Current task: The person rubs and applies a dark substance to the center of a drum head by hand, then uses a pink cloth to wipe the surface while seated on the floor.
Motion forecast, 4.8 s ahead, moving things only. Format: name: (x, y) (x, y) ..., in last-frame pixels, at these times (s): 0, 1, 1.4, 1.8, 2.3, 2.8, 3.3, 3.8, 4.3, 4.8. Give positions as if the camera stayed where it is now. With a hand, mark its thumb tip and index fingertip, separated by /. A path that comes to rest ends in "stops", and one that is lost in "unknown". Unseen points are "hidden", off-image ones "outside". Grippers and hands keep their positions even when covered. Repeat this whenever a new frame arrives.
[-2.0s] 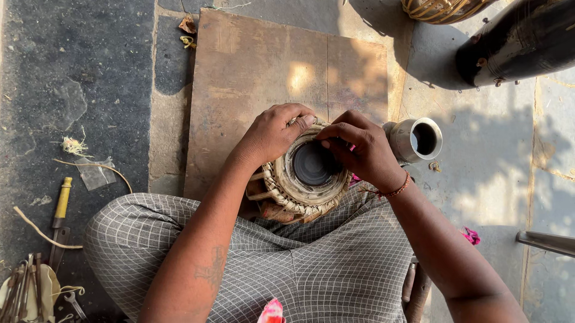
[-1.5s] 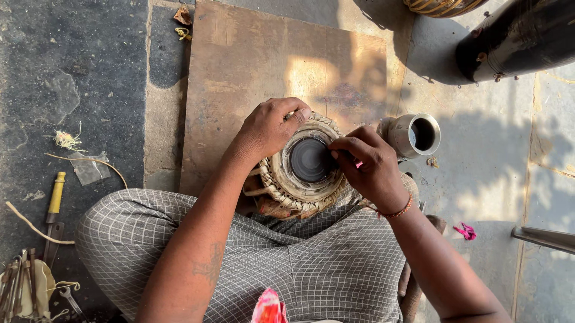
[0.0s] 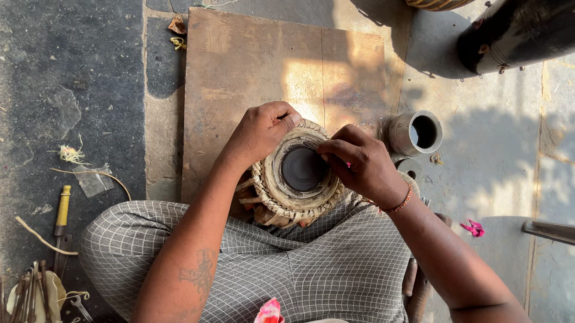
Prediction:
small tabla drum with woven rim: (297, 173) (298, 180) (296, 181) (296, 180) (295, 187) stops
small dark scraping tool: hidden hidden hidden (344, 160) (342, 172) (340, 184) (340, 185) (340, 186) (335, 154) (335, 164)
left hand: (300, 117)/(297, 119) (301, 124)/(299, 125) (298, 125)/(295, 123) (280, 123)/(267, 131) (305, 131)/(302, 129) (292, 122)/(279, 130) (312, 128)/(308, 127) (302, 125)/(297, 127) (307, 128)/(306, 128) (307, 131)/(304, 132)
right hand: (324, 160)/(320, 151) (315, 157)/(310, 148) (326, 173)/(322, 163) (328, 158)/(328, 152) (316, 167)/(310, 156) (325, 182)/(327, 175) (321, 164)/(318, 154) (327, 186)/(328, 180) (320, 156)/(320, 148) (311, 158)/(306, 149)

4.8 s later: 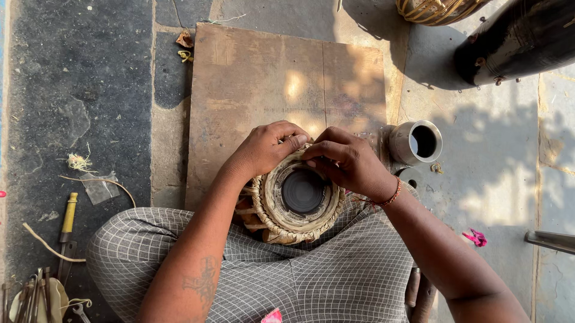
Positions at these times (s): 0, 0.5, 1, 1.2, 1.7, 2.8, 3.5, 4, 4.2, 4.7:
small tabla drum with woven rim: (296, 193) (297, 193) (297, 196) (296, 195) (294, 193) (309, 182) (312, 184) (305, 183) stops
small dark scraping tool: (334, 172) (334, 183) (334, 193) hidden hidden (355, 162) (351, 177) (347, 188) (346, 192) (340, 165)
right hand: (310, 167)/(305, 157) (316, 175)/(307, 164) (328, 196)/(327, 188) (315, 172)/(312, 164) (316, 178)/(305, 164) (345, 159)/(346, 154) (326, 164)/(317, 150) (332, 172)/(327, 161) (339, 192)/(338, 183) (334, 168)/(332, 159)

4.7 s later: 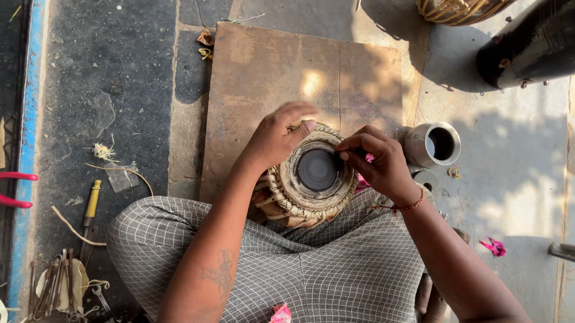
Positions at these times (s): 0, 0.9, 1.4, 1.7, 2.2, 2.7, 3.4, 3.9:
small tabla drum with woven rim: (312, 174) (313, 171) (305, 171) (310, 170) (310, 168) (311, 169) (323, 160) (332, 164)
pink cloth: (365, 174) (365, 174) (365, 174) (365, 174) (365, 174) (365, 174) (365, 174) (420, 149)
left hand: (312, 122)/(310, 112) (312, 119)/(316, 117) (289, 123)/(276, 115) (313, 118)/(316, 114) (310, 116)/(316, 113) (309, 114)/(314, 112) (307, 109)/(312, 106) (326, 121)/(325, 111)
right hand: (341, 156)/(340, 147) (340, 160)/(337, 150) (342, 160)/(342, 153) (336, 150)/(334, 141) (331, 151)/(327, 141) (341, 171)/(342, 164) (389, 133)/(388, 124) (439, 133)/(434, 141)

